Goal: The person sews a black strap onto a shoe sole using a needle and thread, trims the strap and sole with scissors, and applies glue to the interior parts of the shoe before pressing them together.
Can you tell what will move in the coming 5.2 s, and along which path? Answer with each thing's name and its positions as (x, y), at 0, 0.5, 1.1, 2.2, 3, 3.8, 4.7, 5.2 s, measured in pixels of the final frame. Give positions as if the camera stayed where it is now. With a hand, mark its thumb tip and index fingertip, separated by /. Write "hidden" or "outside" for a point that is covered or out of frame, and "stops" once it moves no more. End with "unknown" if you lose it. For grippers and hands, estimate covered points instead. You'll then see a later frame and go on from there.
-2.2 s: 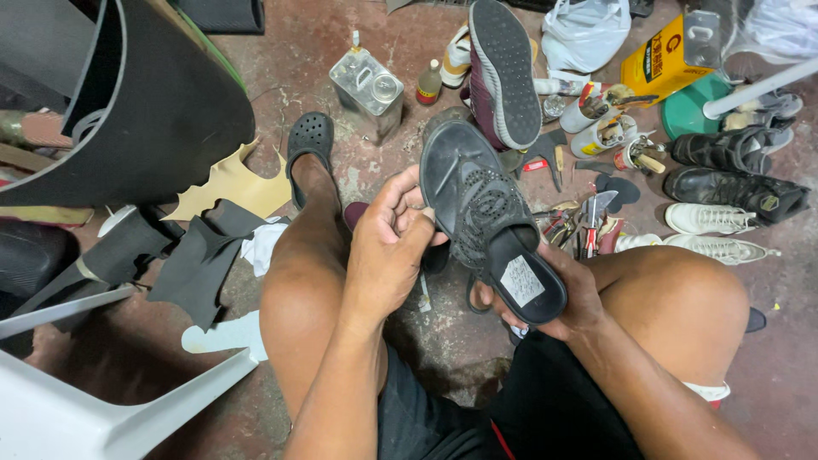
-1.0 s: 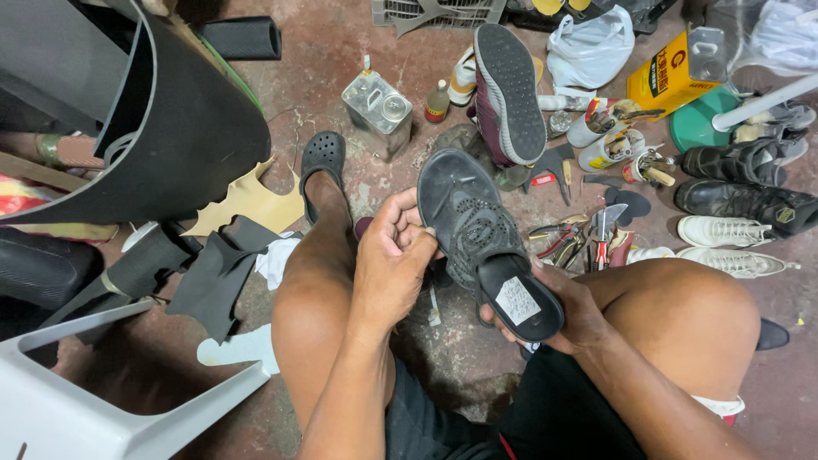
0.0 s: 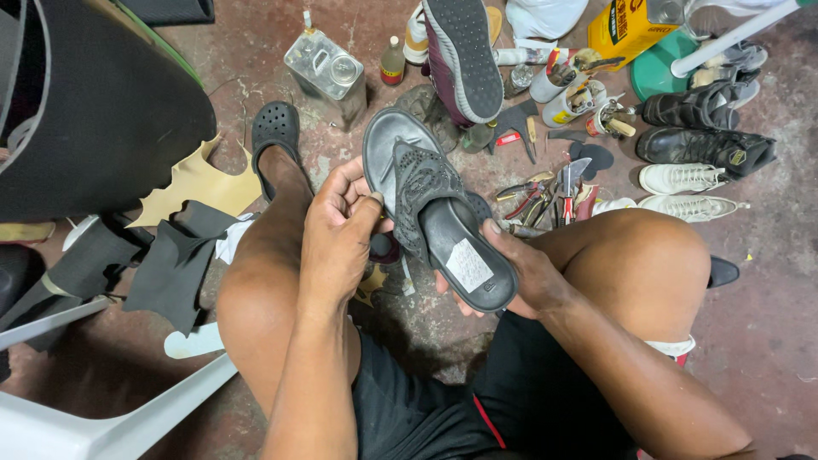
black thong sandal with white label: (435, 208) (451, 174) (441, 158) (461, 238) (473, 248) (474, 250) (487, 250) (486, 249)
left hand: (377, 194)/(380, 159) (395, 199)/(390, 213) (450, 199)/(429, 224) (467, 228)/(452, 227) (469, 228)/(452, 241) (446, 256)/(447, 255) (463, 259)/(460, 258) (456, 271)/(458, 255)
right hand: (495, 217)/(439, 250) (492, 220)/(480, 199) (486, 205)/(470, 169) (504, 211)/(450, 173) (523, 178)/(463, 175) (529, 234)/(484, 186) (552, 240)/(497, 190) (538, 260)/(499, 201)

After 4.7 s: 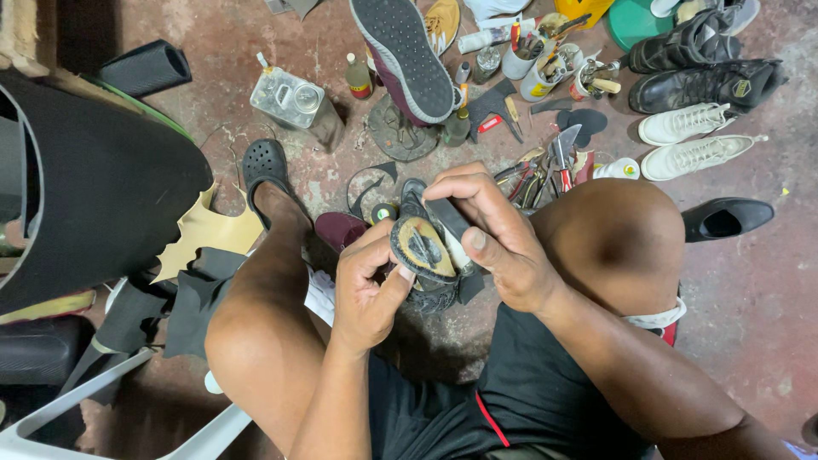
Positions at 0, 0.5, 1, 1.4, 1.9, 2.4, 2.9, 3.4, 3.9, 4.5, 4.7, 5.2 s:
black thong sandal with white label: (432, 256) (431, 255) (443, 252) (438, 258) (436, 263) (421, 266) (424, 269) (424, 266) (440, 268) (448, 269) stops
left hand: (413, 268)/(417, 266) (410, 280)/(417, 262) (423, 244)/(413, 255) (423, 234)/(410, 248) (421, 238)/(409, 249) (396, 244)/(404, 257) (390, 260)/(420, 243) (392, 260)/(422, 241) (413, 252)/(414, 265) (426, 244)/(422, 258) (423, 242)/(422, 257) (427, 262)/(420, 259)
right hand: (475, 238)/(431, 195) (464, 262)/(433, 206) (487, 187)/(435, 182) (476, 174)/(426, 182) (467, 178)/(422, 185) (445, 222)/(424, 193) (441, 246)/(428, 205) (441, 246)/(428, 206) (470, 210)/(434, 196) (485, 181)/(439, 180) (483, 194)/(442, 180) (490, 226)/(450, 188)

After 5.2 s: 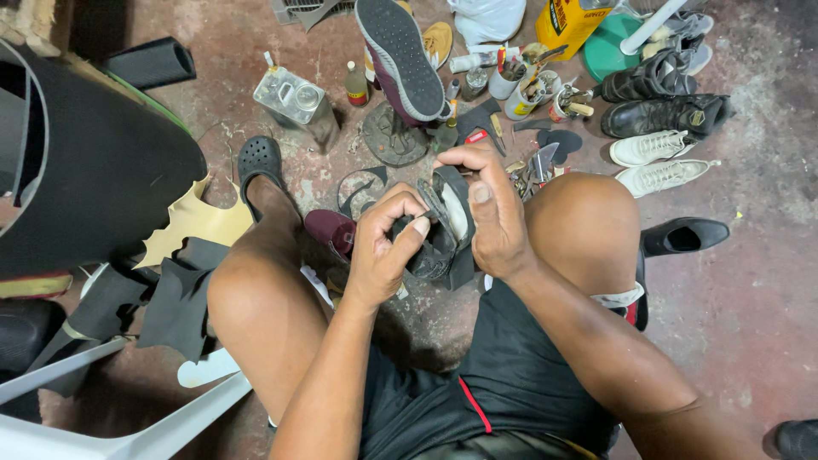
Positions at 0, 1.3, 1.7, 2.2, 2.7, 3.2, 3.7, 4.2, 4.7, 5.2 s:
black thong sandal with white label: (444, 230) (458, 232) (460, 234) (483, 206) (490, 168) (405, 143) (412, 166) (397, 170) (379, 182) (377, 189)
left hand: (424, 225)/(417, 226) (427, 234)/(430, 197) (412, 195)/(427, 190) (452, 285)/(437, 212) (451, 279)/(446, 221) (413, 247)/(384, 191) (359, 221)/(402, 200) (350, 222)/(405, 217) (351, 222)/(375, 208) (351, 221)/(373, 206)
right hand: (483, 186)/(449, 159) (506, 172)/(462, 166) (483, 139)/(445, 163) (523, 120)/(471, 138) (597, 91)/(509, 98) (433, 198)/(434, 196) (437, 190)/(430, 195) (422, 221)/(424, 217) (411, 263)/(404, 249) (410, 259)/(411, 252)

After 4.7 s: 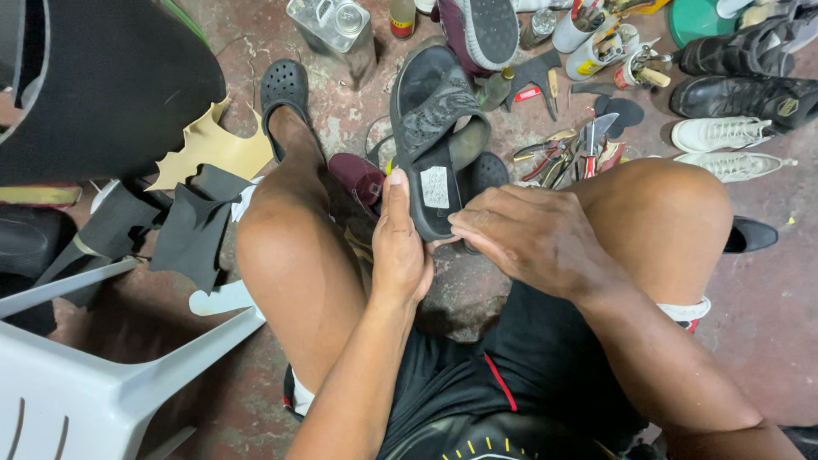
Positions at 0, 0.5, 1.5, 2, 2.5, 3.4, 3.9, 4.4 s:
black thong sandal with white label: (435, 138) (431, 146) (436, 145) (438, 145) (435, 127) (439, 125) (509, 165) (484, 212)
left hand: (393, 181)/(420, 167) (393, 180)/(417, 164) (398, 186)/(418, 169) (400, 186)/(415, 166) (411, 185)/(405, 160) (421, 193)/(401, 159) (441, 220)/(441, 179) (448, 228)/(437, 161)
right hand: (462, 238)/(458, 222) (461, 234)/(465, 227) (462, 238)/(460, 221) (461, 240)/(463, 228) (461, 235)/(466, 218) (471, 225)/(483, 215) (546, 140)/(556, 111) (478, 213)/(496, 210)

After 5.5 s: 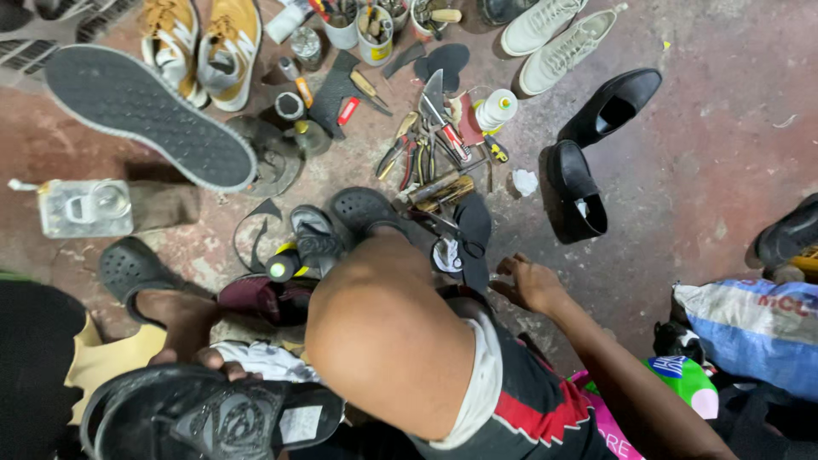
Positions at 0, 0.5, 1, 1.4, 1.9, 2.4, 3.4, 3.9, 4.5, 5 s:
black thong sandal with white label: (211, 415) (232, 384) (315, 334) (355, 311) (373, 307) (359, 284) stops
small clear glass bottle: (311, 137) (311, 137) (311, 137) (311, 137) (311, 137) (312, 149) (338, 194) (341, 201) (331, 196) (328, 195)
small yellow bottle cap: (302, 126) (302, 126) (302, 126) (302, 126) (302, 126) (304, 141) (348, 191) (346, 192) (353, 167) (357, 169)
small off-white rag wad: (404, 198) (404, 198) (404, 198) (400, 195) (396, 190) (380, 186) (346, 177) (348, 190) (361, 161) (382, 168)
left hand: (166, 413)/(222, 331) (255, 369)/(265, 325) (302, 331)/(302, 307) (344, 295)/(347, 286) (359, 289)/(359, 287) (348, 257)/(339, 250) (352, 219)/(331, 186) (349, 220)/(337, 182) (351, 211)/(328, 181) (351, 210)/(325, 183)
right hand: (496, 283)/(504, 267) (472, 260)/(471, 250) (413, 225)/(415, 218) (409, 217)/(415, 210) (395, 186)/(390, 197) (304, 158)/(311, 140) (350, 183)/(346, 174) (348, 214)/(346, 189) (346, 182)/(358, 164) (383, 165)/(379, 163)

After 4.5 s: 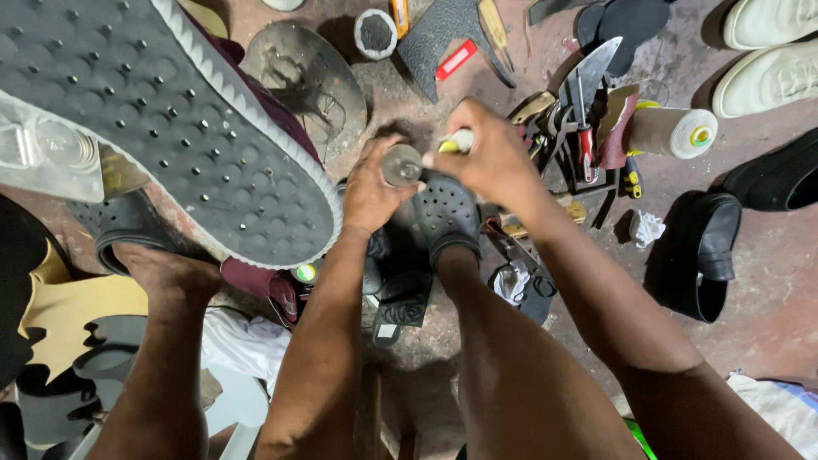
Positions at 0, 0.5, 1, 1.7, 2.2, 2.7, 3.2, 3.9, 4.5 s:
black thong sandal with white label: (403, 291) (403, 291) (403, 291) (403, 291) (403, 291) (403, 291) (403, 291) (403, 291) (415, 252)
small clear glass bottle: (401, 166) (397, 166) (413, 178) (411, 188) (411, 191) (413, 191) (408, 145) (398, 133) (394, 132)
small off-white rag wad: (463, 138) (481, 143) (454, 174) (442, 165) (446, 165) (448, 168) (478, 154) (520, 188) (521, 202)
left hand: (420, 187)/(401, 137) (421, 188)/(396, 142) (414, 205)/(401, 148) (415, 220)/(395, 169) (410, 228)/(386, 181) (409, 232)/(394, 200) (420, 169)/(398, 119) (408, 160)/(371, 113) (426, 263)/(412, 242)
right hand: (429, 160)/(453, 135) (483, 135)/(478, 131) (461, 173)/(443, 162) (445, 176)/(439, 162) (448, 163)/(444, 155) (446, 162)/(441, 156) (481, 144)/(475, 138) (532, 178)/(526, 173) (534, 194)/(530, 189)

